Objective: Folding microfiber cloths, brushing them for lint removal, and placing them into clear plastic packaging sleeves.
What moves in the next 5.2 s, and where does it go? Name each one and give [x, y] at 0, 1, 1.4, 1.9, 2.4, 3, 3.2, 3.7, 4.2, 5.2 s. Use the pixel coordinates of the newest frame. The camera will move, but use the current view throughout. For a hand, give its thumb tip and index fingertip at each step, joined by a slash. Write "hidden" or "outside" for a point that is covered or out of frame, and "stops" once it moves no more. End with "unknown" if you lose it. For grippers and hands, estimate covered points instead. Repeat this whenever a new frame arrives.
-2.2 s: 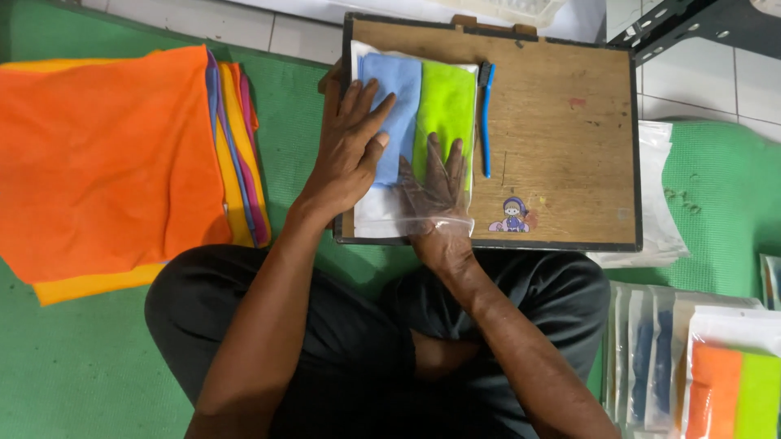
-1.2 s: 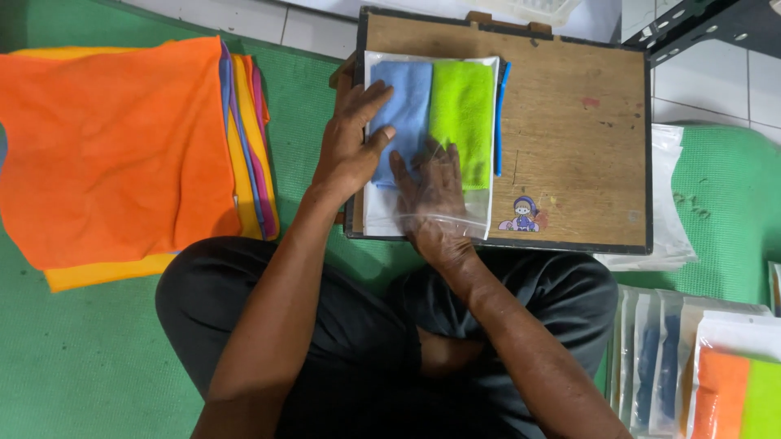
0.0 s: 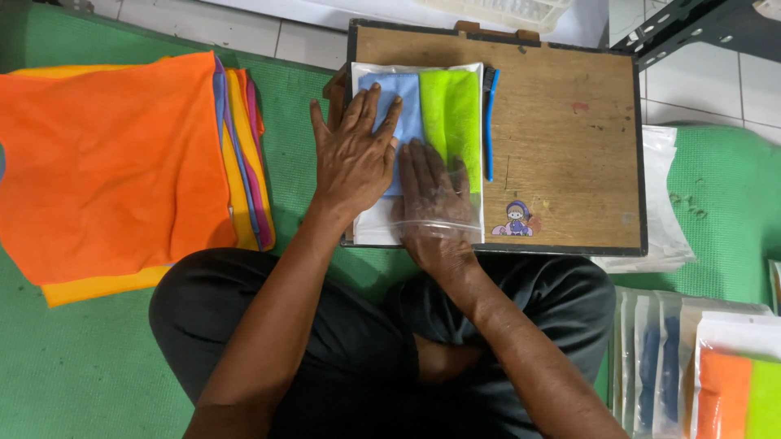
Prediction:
plastic sleeve with blue and green cloths: [417, 152] [422, 155] [419, 155] [418, 155] [417, 161] [410, 157] [414, 179] [512, 196] [652, 140] [494, 85]
left hand: [390, 138]/[398, 102] [409, 149]/[419, 115] [406, 153]/[424, 113] [424, 151]/[419, 103] [422, 154]/[413, 107] [408, 153]/[376, 116] [415, 182]/[366, 154] [519, 196]/[443, 94] [572, 151]/[546, 96] outside
right hand: [403, 196]/[402, 147] [393, 232]/[431, 187] [389, 231]/[437, 179] [420, 182]/[437, 134] [423, 267]/[438, 208] [496, 240]/[504, 230] [453, 248]/[483, 241] [565, 212]/[598, 149] outside outside/[605, 49]

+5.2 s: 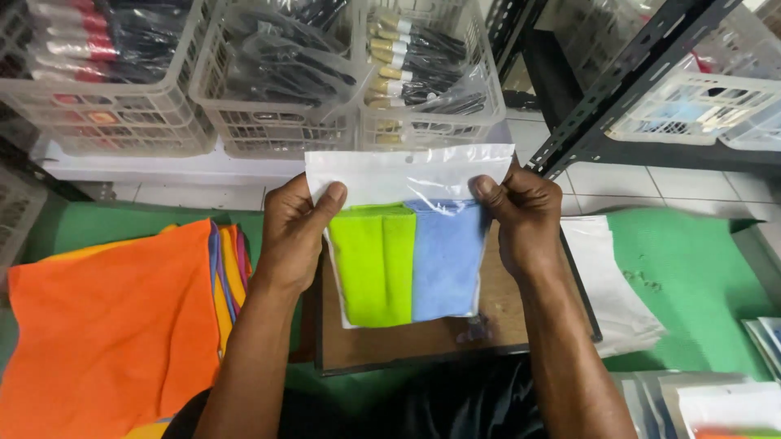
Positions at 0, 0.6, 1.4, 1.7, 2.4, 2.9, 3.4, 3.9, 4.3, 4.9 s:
plastic sleeve with blue and green cloths: [411, 238] [340, 188] [317, 202] [324, 209] [328, 218] [331, 223] [340, 229] [344, 231] [347, 231] [355, 235]
left hand: [344, 188]/[350, 187] [273, 142]/[275, 148] [255, 170]/[255, 162] [265, 178]/[266, 171] [282, 182]/[283, 177] [294, 187]/[295, 180] [316, 191]/[319, 184] [327, 193]/[328, 188] [326, 194]/[326, 196] [340, 196]/[344, 199]
right hand: [472, 174]/[483, 206] [411, 151]/[428, 150] [381, 173]/[379, 158] [368, 180]/[373, 175] [367, 193]/[363, 163] [353, 197]/[355, 168] [349, 194]/[349, 177] [348, 189]/[348, 181] stops

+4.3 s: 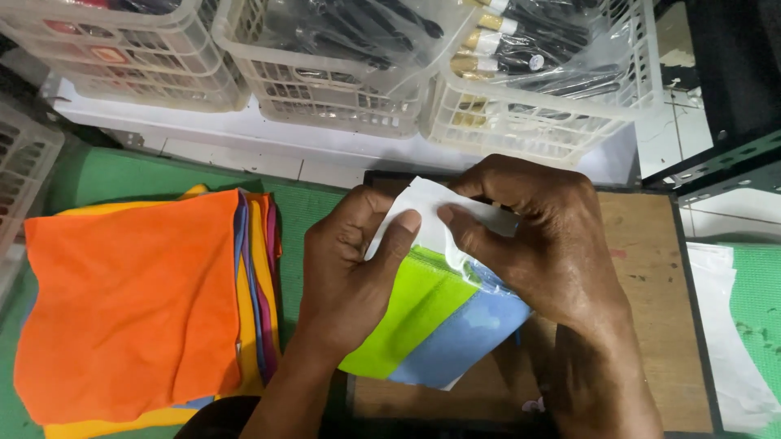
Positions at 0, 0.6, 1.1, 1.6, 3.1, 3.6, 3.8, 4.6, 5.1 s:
plastic sleeve with blue and green cloths: [439, 287] [452, 296] [454, 304] [446, 292] [384, 240] [396, 253] [444, 250] outside outside
left hand: [412, 227]/[411, 229] [433, 233]/[436, 235] [430, 238]/[430, 237] [412, 225]/[411, 224] [248, 195]/[254, 214] [244, 194]/[249, 200] [297, 197]/[311, 206] outside outside
right hand: [449, 222]/[449, 211] [450, 220]/[453, 214] [439, 220]/[437, 208] [430, 235]/[446, 196] [490, 173]/[501, 166] [612, 140]/[581, 77] [512, 343]/[520, 243] outside outside

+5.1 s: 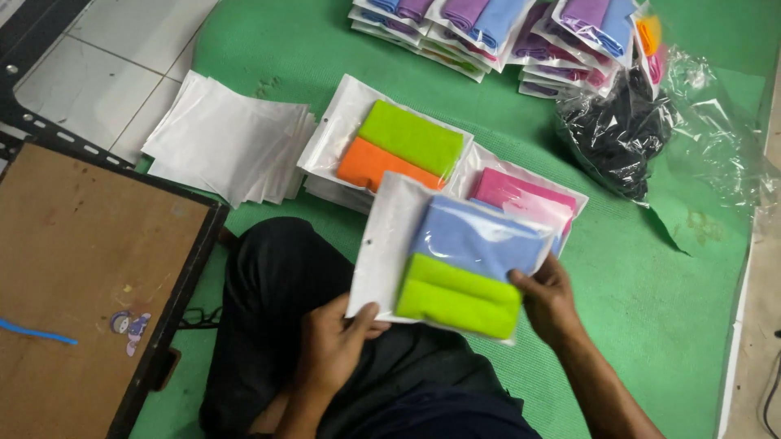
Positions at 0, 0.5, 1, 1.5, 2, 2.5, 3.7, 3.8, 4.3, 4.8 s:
plastic sleeve with blue and green cloths: [449, 260] [521, 208] [516, 208] hidden hidden hidden hidden hidden hidden hidden
left hand: [375, 310]/[378, 302] [454, 232]/[445, 210] [448, 239]/[438, 202] outside outside outside unknown
right hand: [515, 276]/[515, 246] [577, 218]/[593, 205] [506, 232]/[532, 189] [343, 267]/[336, 266] outside outside outside outside outside [119, 235]/[87, 224]

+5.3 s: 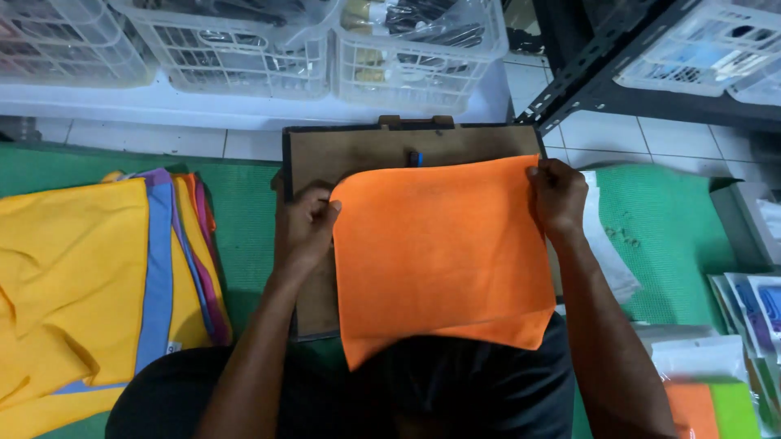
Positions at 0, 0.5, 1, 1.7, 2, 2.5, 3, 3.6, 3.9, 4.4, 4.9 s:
orange microfiber cloth: [442, 256] [436, 255] [432, 250] [434, 250] [441, 247] [431, 253] [426, 251] [429, 251] [431, 251] [433, 252] [426, 255]
blue toothbrush: [417, 159] [461, 164] [517, 171] [473, 220] [380, 205] [489, 194] [439, 196] [428, 201] [499, 191] [568, 197] [522, 158]
left hand: [334, 206]/[332, 203] [335, 205]/[330, 193] [333, 214]/[321, 193] [354, 226]/[337, 191] [356, 225]/[337, 190] [349, 227]/[336, 191] [349, 223]/[335, 188] [354, 227]/[338, 191] [354, 227]/[339, 192] [352, 227]/[336, 191] [340, 180]/[332, 180]
right hand: [535, 169]/[535, 170] [411, 157]/[430, 169] [537, 125]/[538, 129] [484, 249]/[491, 255] [388, 250]/[383, 227] [509, 227]/[497, 217] [477, 233]/[464, 231] [470, 227]/[451, 233] [505, 218]/[503, 238] [563, 215]/[570, 201] [523, 186]/[522, 190]

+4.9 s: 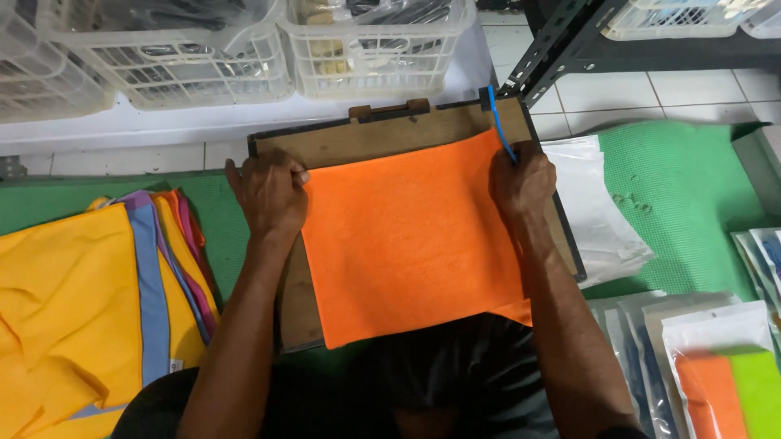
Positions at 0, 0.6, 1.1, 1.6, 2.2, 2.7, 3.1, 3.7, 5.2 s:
orange microfiber cloth: [415, 240] [420, 231] [413, 232] [405, 237] [401, 232] [405, 234] [408, 228] [414, 240] [413, 220]
blue toothbrush: [499, 126] [335, 193] [429, 176] [515, 182] [499, 192] [557, 210] [507, 224] [497, 121] [525, 228]
left hand: [306, 174]/[297, 176] [326, 212]/[307, 177] [323, 213]/[308, 176] [322, 216]/[306, 177] [327, 209]/[307, 173] [330, 212]/[310, 176] [326, 207]/[309, 171] [308, 150]/[299, 142] [342, 240]/[331, 200]
right hand: [506, 156]/[506, 161] [355, 227]/[350, 215] [448, 218]/[441, 221] [520, 220]/[520, 196] [522, 235]/[517, 237] [576, 248]/[545, 238] [531, 269]/[519, 282] [502, 150]/[506, 147] [537, 260]/[536, 257]

